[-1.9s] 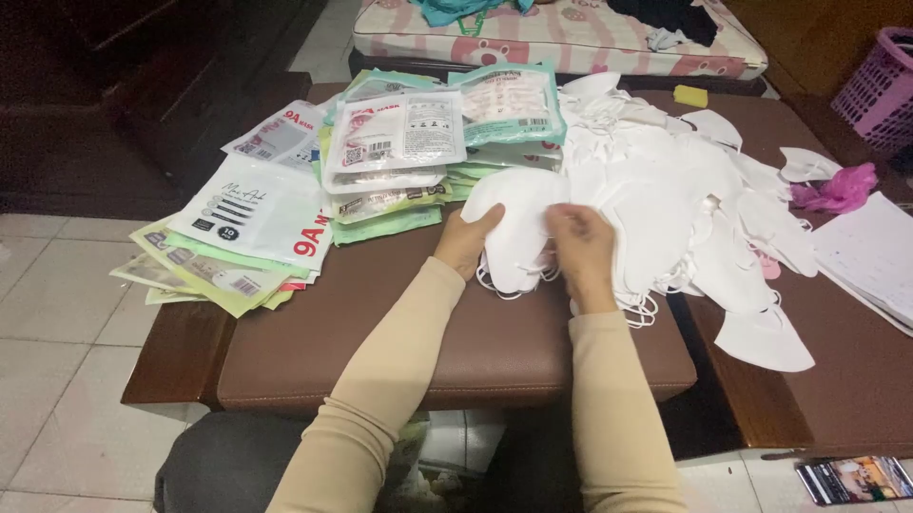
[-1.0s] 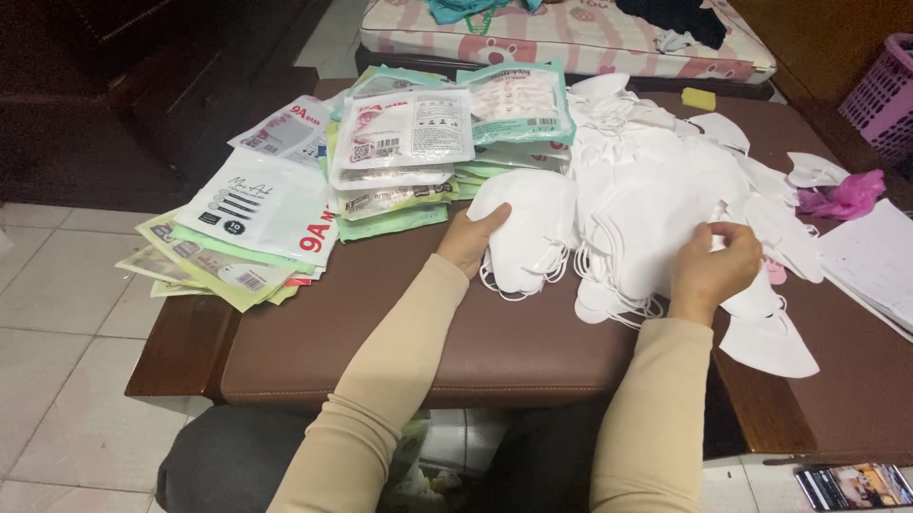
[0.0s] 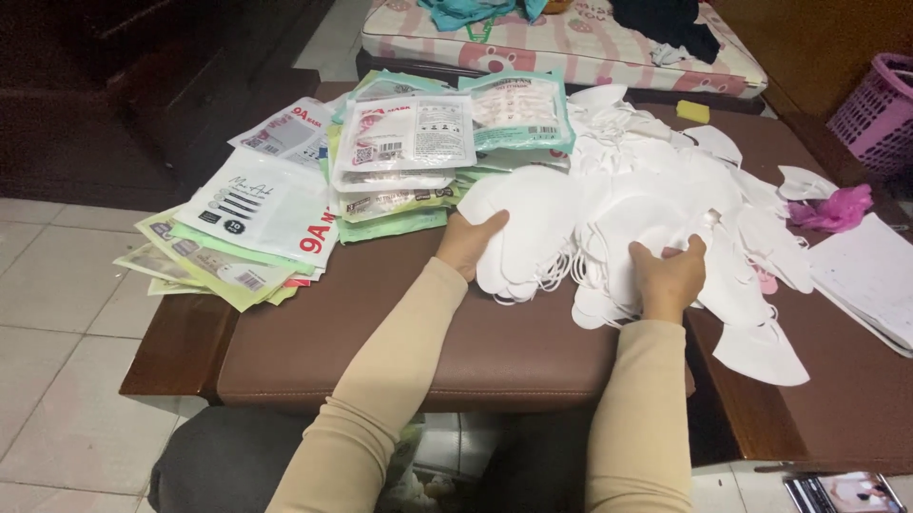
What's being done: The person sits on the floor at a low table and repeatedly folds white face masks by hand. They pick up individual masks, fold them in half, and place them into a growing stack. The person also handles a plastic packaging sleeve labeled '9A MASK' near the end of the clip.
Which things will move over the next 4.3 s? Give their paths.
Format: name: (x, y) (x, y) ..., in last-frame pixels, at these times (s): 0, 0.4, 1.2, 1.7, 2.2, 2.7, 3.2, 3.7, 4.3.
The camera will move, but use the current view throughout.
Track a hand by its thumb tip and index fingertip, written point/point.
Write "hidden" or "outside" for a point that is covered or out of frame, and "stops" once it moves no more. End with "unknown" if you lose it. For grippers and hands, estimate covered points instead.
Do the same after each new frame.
white face mask: (642, 225) (658, 228) (524, 230) (523, 225) hidden hidden hidden hidden hidden
white face mask: hidden hidden hidden (641, 222) (544, 209) (525, 208) hidden hidden hidden
white face mask: hidden hidden hidden hidden hidden (638, 222) (605, 203) (536, 209) (531, 213)
left hand: (513, 212)/(492, 206) (520, 221)/(500, 194) (520, 213)/(495, 201) (517, 213)/(491, 195) (518, 220)/(504, 188) (508, 207)/(500, 205) (510, 210)/(502, 211) (518, 210)/(497, 189) (524, 226)/(528, 210)
right hand: (635, 247)/(695, 239) (668, 218)/(688, 218) (538, 225)/(547, 227) (636, 250)/(644, 237) (519, 240)/(522, 230) (626, 259)/(636, 242) (604, 227)/(610, 214) (552, 216)/(590, 190) (575, 211)/(604, 196)

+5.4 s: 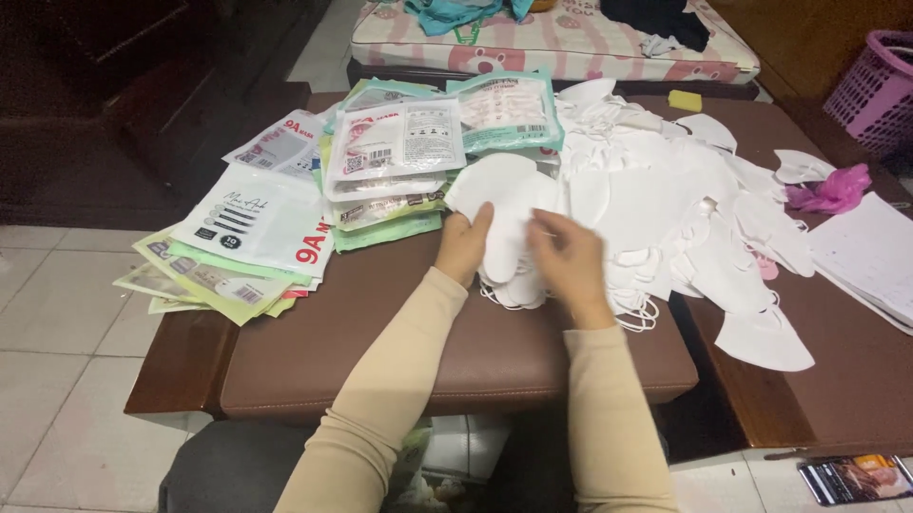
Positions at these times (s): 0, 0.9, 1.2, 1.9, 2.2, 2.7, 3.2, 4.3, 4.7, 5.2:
stack of white face masks: (505, 211) (500, 235) (515, 229) (484, 196) (488, 210) (497, 201) (484, 193) (493, 198) (493, 200) (506, 231)
white face mask: hidden (546, 210) (518, 219) (484, 189) hidden hidden hidden hidden hidden hidden
white face mask: hidden hidden hidden (577, 195) (572, 189) (500, 193) hidden hidden hidden hidden
white face mask: hidden hidden hidden hidden hidden (536, 267) (567, 215) (496, 194) hidden hidden
white face mask: hidden hidden hidden hidden hidden hidden hidden (528, 268) (617, 196) (536, 210)
left hand: (490, 202)/(491, 205) (498, 215)/(502, 199) (496, 199)/(502, 206) (451, 181)/(453, 181) (473, 191)/(476, 197) (470, 186)/(468, 188) (454, 177)/(454, 174) (467, 183)/(464, 184) (468, 187)/(464, 186) (494, 198)/(496, 203)
right hand: (532, 227)/(536, 208) (574, 215)/(576, 218) (549, 220)/(550, 220) (610, 209)/(611, 208) (604, 205)/(608, 208) (570, 213)/(572, 221) (572, 223)/(582, 222) (535, 246)/(556, 225) (638, 207)/(651, 204) (564, 214)/(572, 212)

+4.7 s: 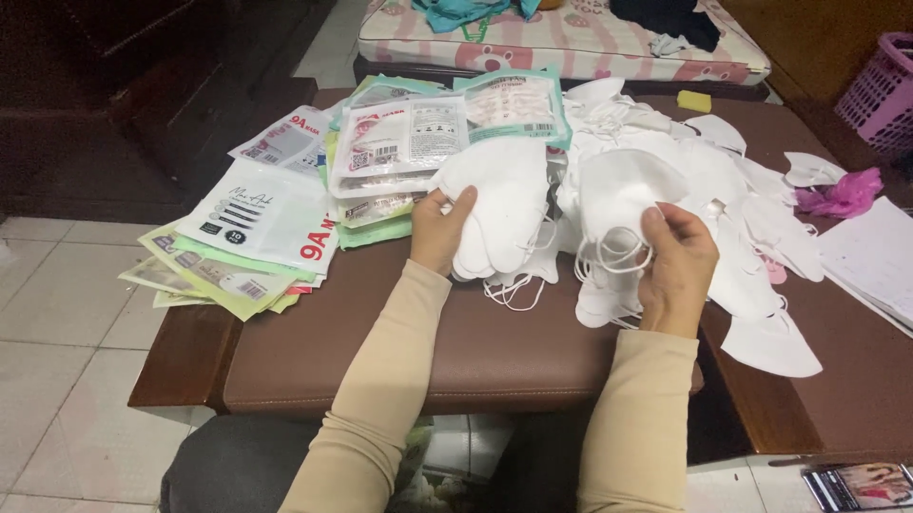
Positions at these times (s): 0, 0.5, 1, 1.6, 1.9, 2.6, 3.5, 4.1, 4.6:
stack of white face masks: (499, 200) (511, 230) (524, 221) (524, 231) (501, 198) (504, 205) (501, 199) (503, 210) (504, 226)
white face mask: (625, 197) (543, 210) (529, 212) hidden hidden hidden hidden hidden hidden
white face mask: hidden hidden (655, 180) (532, 209) (504, 183) hidden hidden hidden hidden
white face mask: hidden hidden hidden hidden (539, 265) (620, 206) (505, 180) hidden hidden
white face mask: hidden hidden hidden hidden hidden hidden hidden (605, 211) (585, 194)
left hand: (475, 185)/(470, 185) (500, 197)/(503, 202) (490, 198)/(492, 202) (495, 190)/(505, 200) (465, 177)/(468, 177) (474, 185)/(469, 188) (470, 183)/(463, 174) (482, 193)/(474, 186) (500, 206)/(489, 201)
right hand: (646, 209)/(659, 206) (571, 214)/(579, 213) (646, 204)/(652, 207) (541, 220)/(575, 202) (559, 242)/(561, 227) (653, 206)/(661, 218) (533, 256)/(551, 241) (647, 215)/(654, 202) (630, 203)/(646, 199)

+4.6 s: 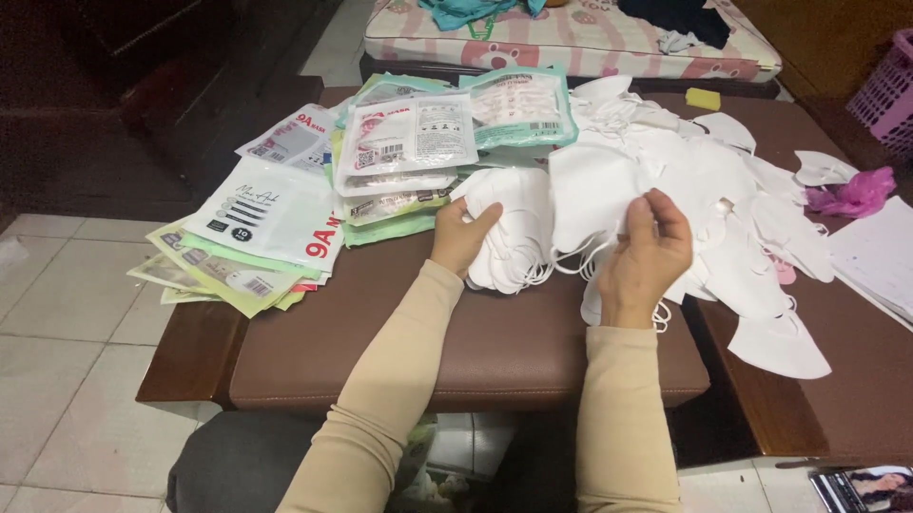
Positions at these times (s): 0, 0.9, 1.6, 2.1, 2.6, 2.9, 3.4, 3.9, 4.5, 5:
stack of white face masks: (509, 225) (533, 236) (539, 231) (535, 216) (528, 223) (526, 223) (531, 221) (532, 230) (534, 242) (522, 231)
white face mask: (591, 192) (551, 214) (543, 212) hidden hidden hidden hidden hidden hidden hidden
white face mask: hidden hidden (657, 213) (556, 192) (528, 201) hidden hidden hidden hidden hidden
white face mask: hidden hidden hidden hidden (630, 217) (642, 214) (539, 198) (535, 211) hidden hidden
white face mask: hidden hidden hidden hidden hidden hidden hidden (643, 223) (635, 224) (525, 209)
left hand: (505, 205)/(495, 199) (525, 207)/(520, 205) (530, 214)/(515, 210) (532, 203)/(528, 200) (515, 204)/(504, 199) (514, 206)/(502, 203) (529, 207)/(524, 204) (523, 209)/(505, 198) (512, 228)/(531, 216) (520, 206)/(506, 219)
right hand: (636, 202)/(652, 198) (559, 227)/(623, 205) (664, 236)/(664, 230) (537, 249)/(534, 235) (587, 241)/(606, 218) (623, 236)/(623, 232) (516, 234)/(523, 224) (633, 256)/(637, 243) (636, 238)/(639, 234) (513, 244)/(514, 234)

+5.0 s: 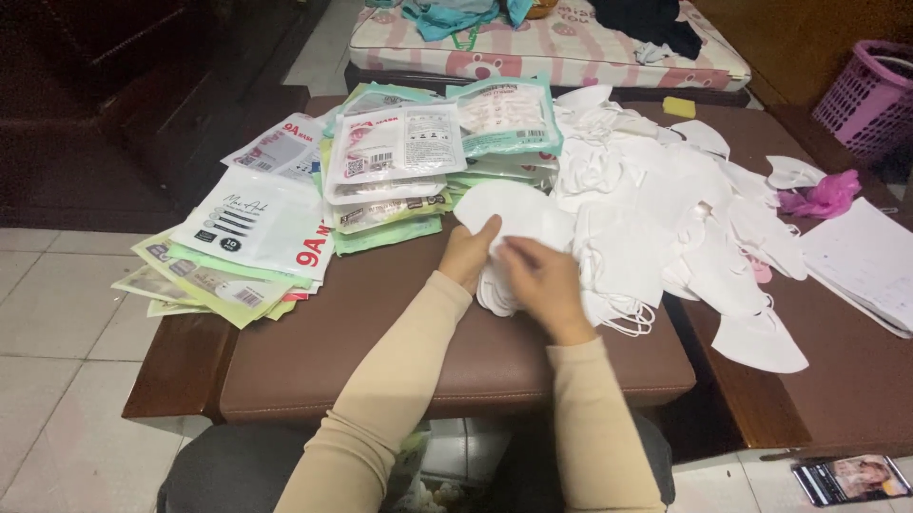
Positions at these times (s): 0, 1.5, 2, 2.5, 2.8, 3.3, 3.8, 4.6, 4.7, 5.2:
stack of white face masks: (511, 235) (439, 191) (479, 209) (492, 225) (452, 180) (462, 187) (468, 190) (490, 212) (494, 226) (469, 193)
white face mask: hidden (513, 247) (613, 178) (502, 196) (455, 163) hidden hidden hidden hidden hidden
white face mask: hidden hidden hidden hidden (521, 248) (520, 254) (522, 255) (582, 196) (516, 204) (471, 173)
left hand: (509, 211)/(495, 224) (419, 178)/(433, 160) (462, 194)/(454, 184) (484, 195)/(472, 191) (430, 168)/(422, 157) (440, 180)/(429, 165) (444, 180)/(432, 165) (481, 199)/(469, 193) (488, 196)/(479, 193) (454, 182)/(440, 176)
right hand: (503, 248)/(504, 238) (534, 231)/(549, 218) (635, 200)/(640, 204) (542, 219)/(544, 226) (523, 250)/(554, 227) (549, 236)/(553, 227) (532, 253)/(552, 228) (605, 200)/(623, 191) (568, 211)/(591, 197) (521, 252)/(553, 222)

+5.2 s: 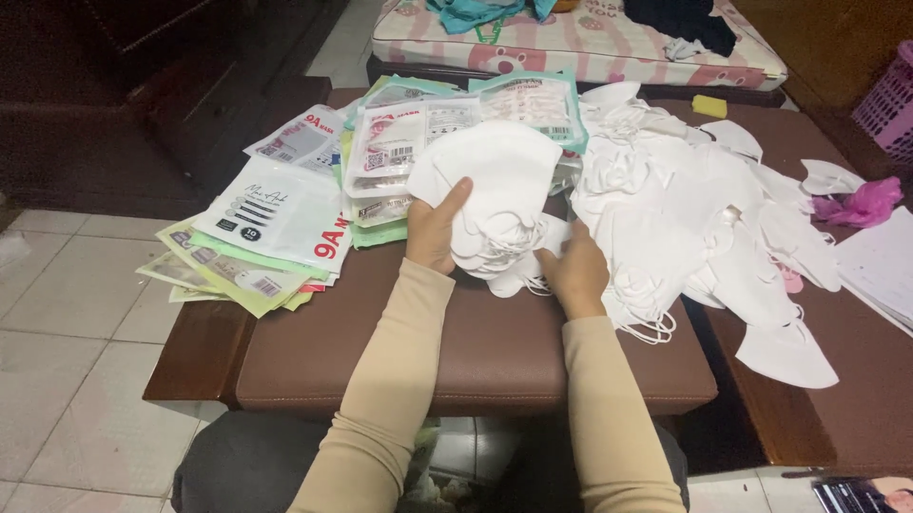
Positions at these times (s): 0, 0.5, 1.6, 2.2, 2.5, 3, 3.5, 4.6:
stack of white face masks: (489, 191) (500, 200) (505, 206) (514, 208) (512, 208) (511, 204) (520, 218) (504, 197)
white face mask: (539, 249) (626, 183) (509, 187) hidden hidden hidden hidden hidden
white face mask: hidden (540, 257) (623, 185) (521, 200) hidden hidden hidden hidden
white face mask: hidden hidden hidden hidden hidden (613, 222) (636, 206) (509, 183)
left hand: (475, 180)/(461, 173) (488, 186)/(470, 179) (501, 196)/(480, 186) (509, 193)/(489, 184) (506, 189)/(487, 180) (495, 188)/(481, 190) (503, 203)/(505, 204) (476, 174)/(473, 155)
right hand: (539, 252)/(574, 223) (646, 204)/(655, 219) (651, 209)/(656, 203) (574, 217)/(578, 229) (540, 248)/(572, 228) (649, 229)/(656, 213) (676, 222)/(692, 205) (533, 244)/(556, 240)

